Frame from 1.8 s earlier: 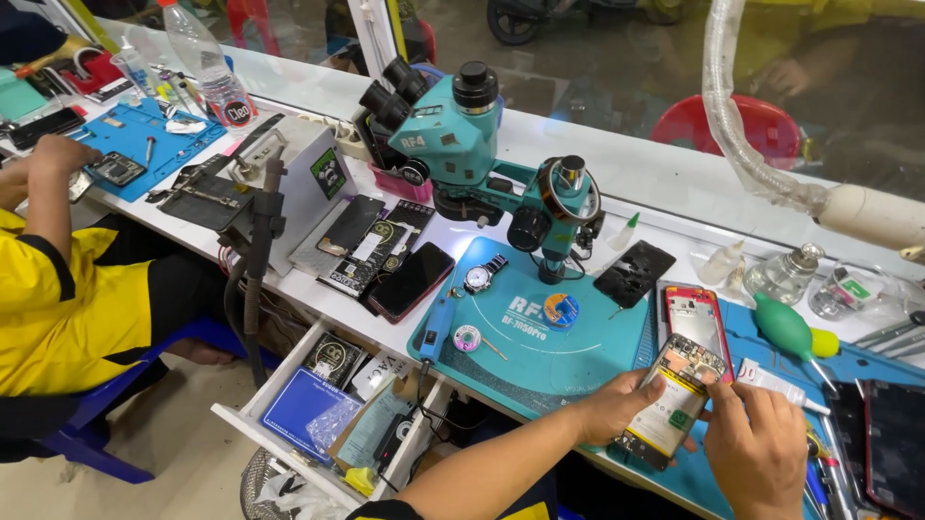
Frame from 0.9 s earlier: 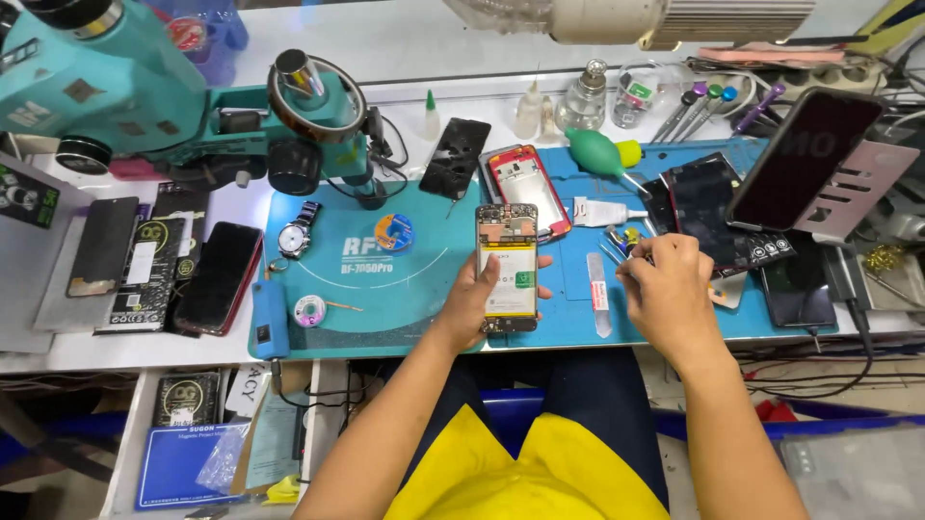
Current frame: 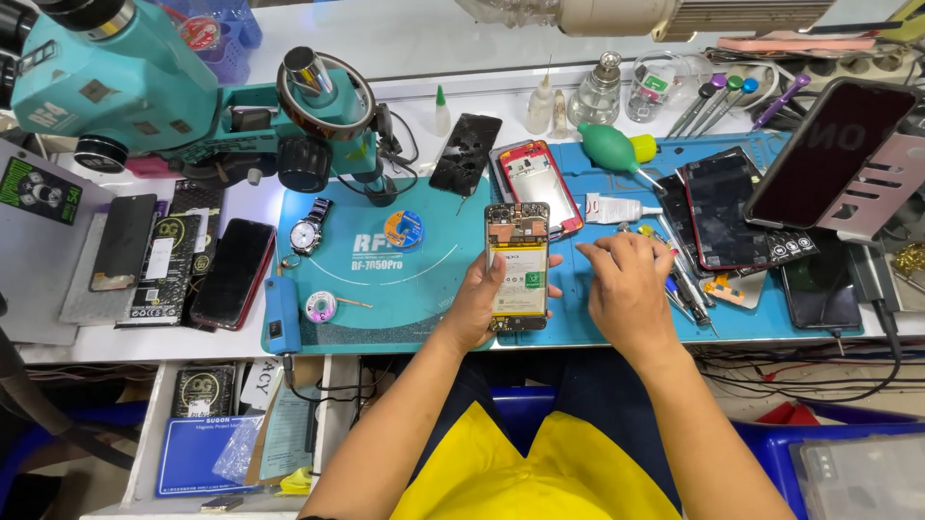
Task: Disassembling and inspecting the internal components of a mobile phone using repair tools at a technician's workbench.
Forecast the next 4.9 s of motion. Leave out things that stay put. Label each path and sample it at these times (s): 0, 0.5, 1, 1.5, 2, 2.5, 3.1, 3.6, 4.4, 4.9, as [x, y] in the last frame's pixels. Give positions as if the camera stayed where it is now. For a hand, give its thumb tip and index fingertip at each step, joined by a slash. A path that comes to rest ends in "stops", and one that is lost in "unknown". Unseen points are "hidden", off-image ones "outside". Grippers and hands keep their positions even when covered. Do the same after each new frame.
left hand: [503, 249]/[536, 247] [494, 248]/[534, 252] [466, 243]/[536, 239] [471, 239]/[541, 239] [472, 243]/[542, 244] [473, 247]/[546, 256] [475, 247]/[547, 257] [481, 250]/[553, 266] [454, 249]/[526, 248] [454, 253]/[524, 248]
right hand: [605, 268]/[581, 248] [577, 276]/[540, 256] [602, 278]/[597, 278] [563, 301]/[553, 288] [558, 271]/[577, 226] [550, 246]/[545, 223] [542, 258]/[545, 227] [540, 255]/[537, 245] outside/[846, 406] [887, 371]/[890, 371]

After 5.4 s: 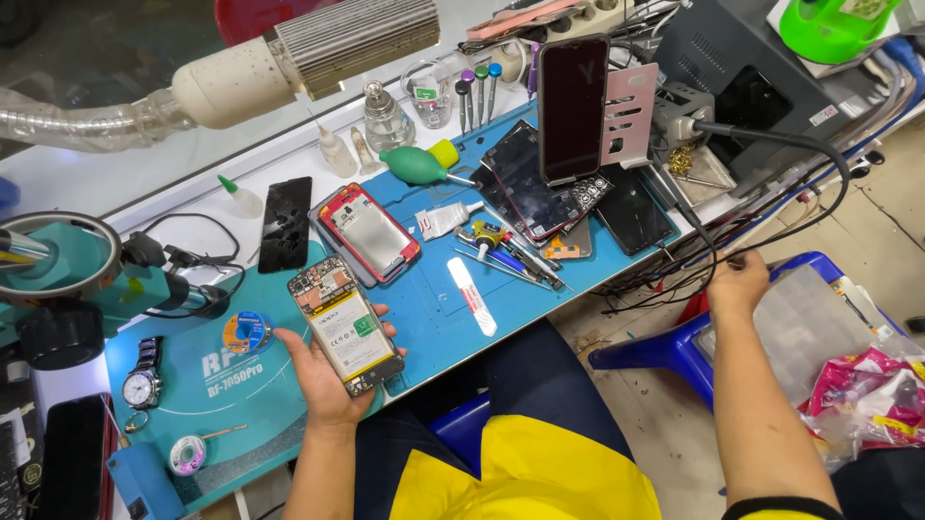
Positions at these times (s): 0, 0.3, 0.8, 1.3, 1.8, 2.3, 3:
right hand: [718, 247]/[725, 261] [683, 313]/[690, 309] [680, 295]/[691, 292] [680, 298]/[685, 298] [683, 304]/[685, 297] [708, 250]/[728, 240] [728, 255]/[737, 254]

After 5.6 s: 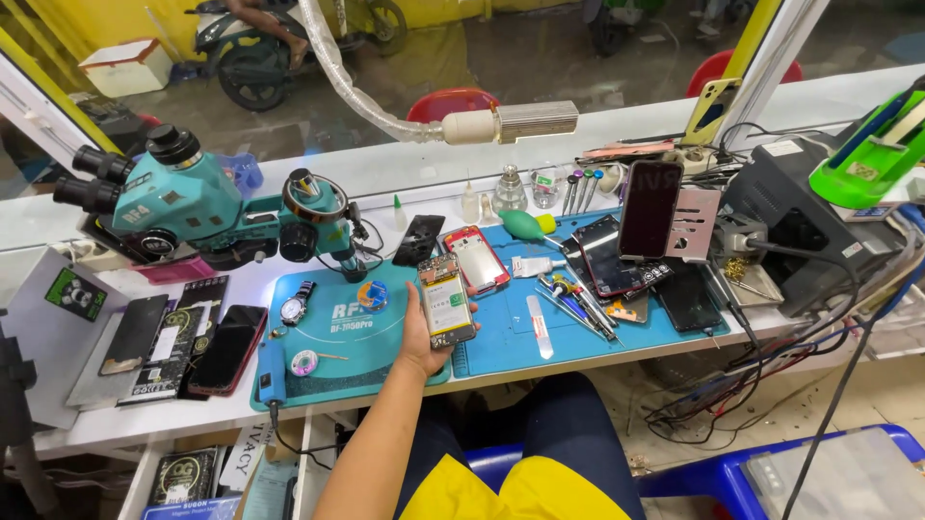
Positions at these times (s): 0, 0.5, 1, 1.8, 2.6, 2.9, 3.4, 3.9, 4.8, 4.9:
opened smartphone with exposed battery: [445, 300] [440, 304] [439, 302] [440, 305] [446, 273] [443, 267] [430, 256] [442, 268] [480, 258] [469, 265]
black charging cable: hidden hidden hidden [524, 444] [488, 312] [481, 308] [513, 348] [517, 365] [493, 359] [489, 359]
left hand: [404, 280]/[461, 281] [402, 283]/[459, 285] [406, 286]/[453, 281] [410, 288]/[457, 284] [409, 261]/[444, 256] [407, 256]/[443, 252] [405, 245]/[437, 236] [416, 258]/[436, 249] [468, 283]/[462, 266] [457, 291]/[453, 274]

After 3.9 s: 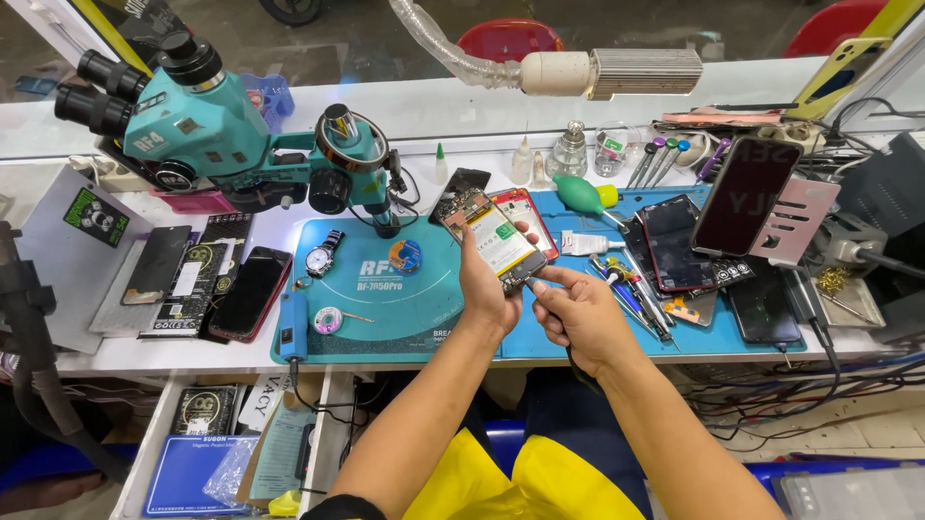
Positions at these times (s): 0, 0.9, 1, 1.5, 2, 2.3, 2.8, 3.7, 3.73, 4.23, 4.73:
opened smartphone with exposed battery: [494, 237] [539, 231] [525, 237] [514, 241] [507, 244] [508, 246] [496, 238] [511, 241] stops
black charging cable: [581, 373] [544, 353] [539, 352] [529, 350] [529, 347] [529, 349] [596, 409] [543, 363] stops
left hand: [467, 224]/[489, 213] [523, 259]/[518, 238] [508, 266]/[505, 245] [501, 274]/[494, 250] [502, 281]/[487, 264] [502, 279]/[487, 264] [488, 274]/[476, 252] [501, 277]/[492, 253] [501, 277]/[492, 254] [501, 281]/[491, 258] [497, 281]/[486, 259]
right hand: [536, 286]/[530, 273] [559, 277]/[557, 265] [549, 283]/[546, 271] [530, 306]/[520, 303] [523, 310]/[517, 314] [522, 310]/[515, 314] [677, 492]/[672, 427] [665, 472]/[671, 405] [656, 465]/[660, 403] [506, 285]/[512, 227] [557, 306]/[560, 287]

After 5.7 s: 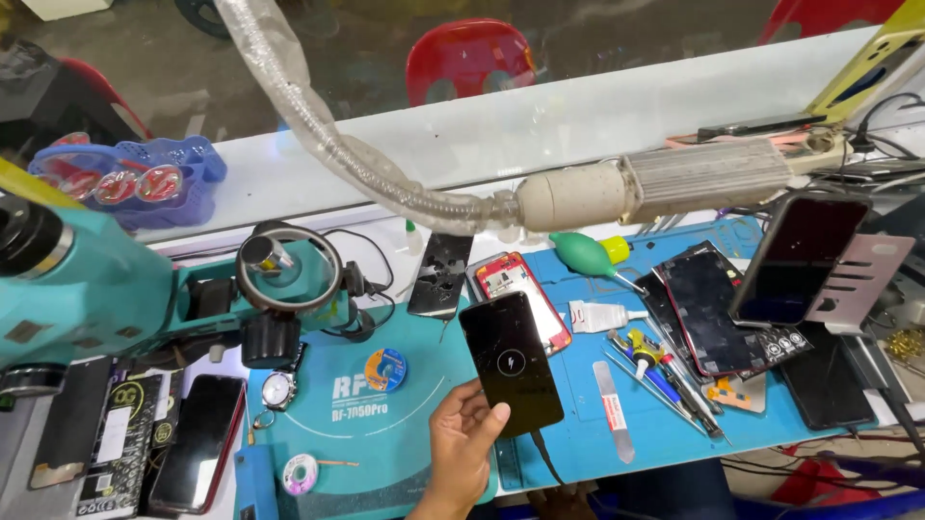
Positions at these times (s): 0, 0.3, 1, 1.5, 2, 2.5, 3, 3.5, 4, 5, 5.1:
opened smartphone with exposed battery: [510, 363] [491, 355] [483, 349] [487, 343] [493, 348] stops
left hand: [503, 406]/[489, 378] [489, 401]/[474, 373] [482, 394]/[464, 363] [485, 390]/[467, 356] [490, 396]/[474, 361] [488, 402]/[470, 367] stops

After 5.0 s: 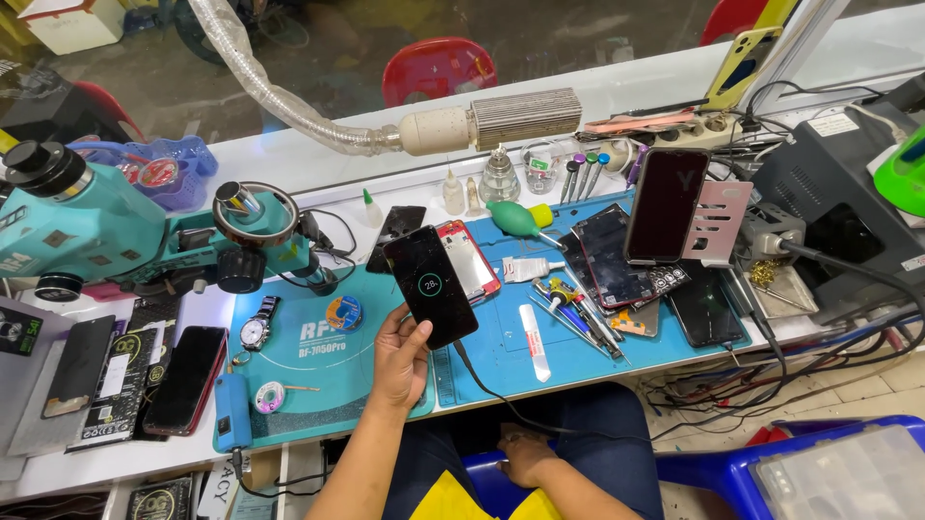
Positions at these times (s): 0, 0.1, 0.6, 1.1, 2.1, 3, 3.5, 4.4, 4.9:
opened smartphone with exposed battery: [431, 286] [431, 286] [432, 291] [444, 317] [428, 310] [425, 305] [412, 310] [416, 300] [416, 301]
left hand: [427, 326]/[416, 299] [427, 326]/[416, 299] [430, 325]/[422, 300] [451, 334]/[449, 298] [437, 352]/[453, 279] [436, 322]/[447, 282] [402, 312]/[443, 290] [394, 310]/[442, 289] [408, 311]/[433, 289]
right hand: [494, 464]/[498, 444] [494, 464]/[498, 444] [476, 485]/[486, 491] [451, 333]/[458, 339] [442, 343]/[440, 332] [435, 337]/[436, 320] [416, 362]/[419, 324] [416, 362]/[414, 315] [427, 360]/[418, 314]

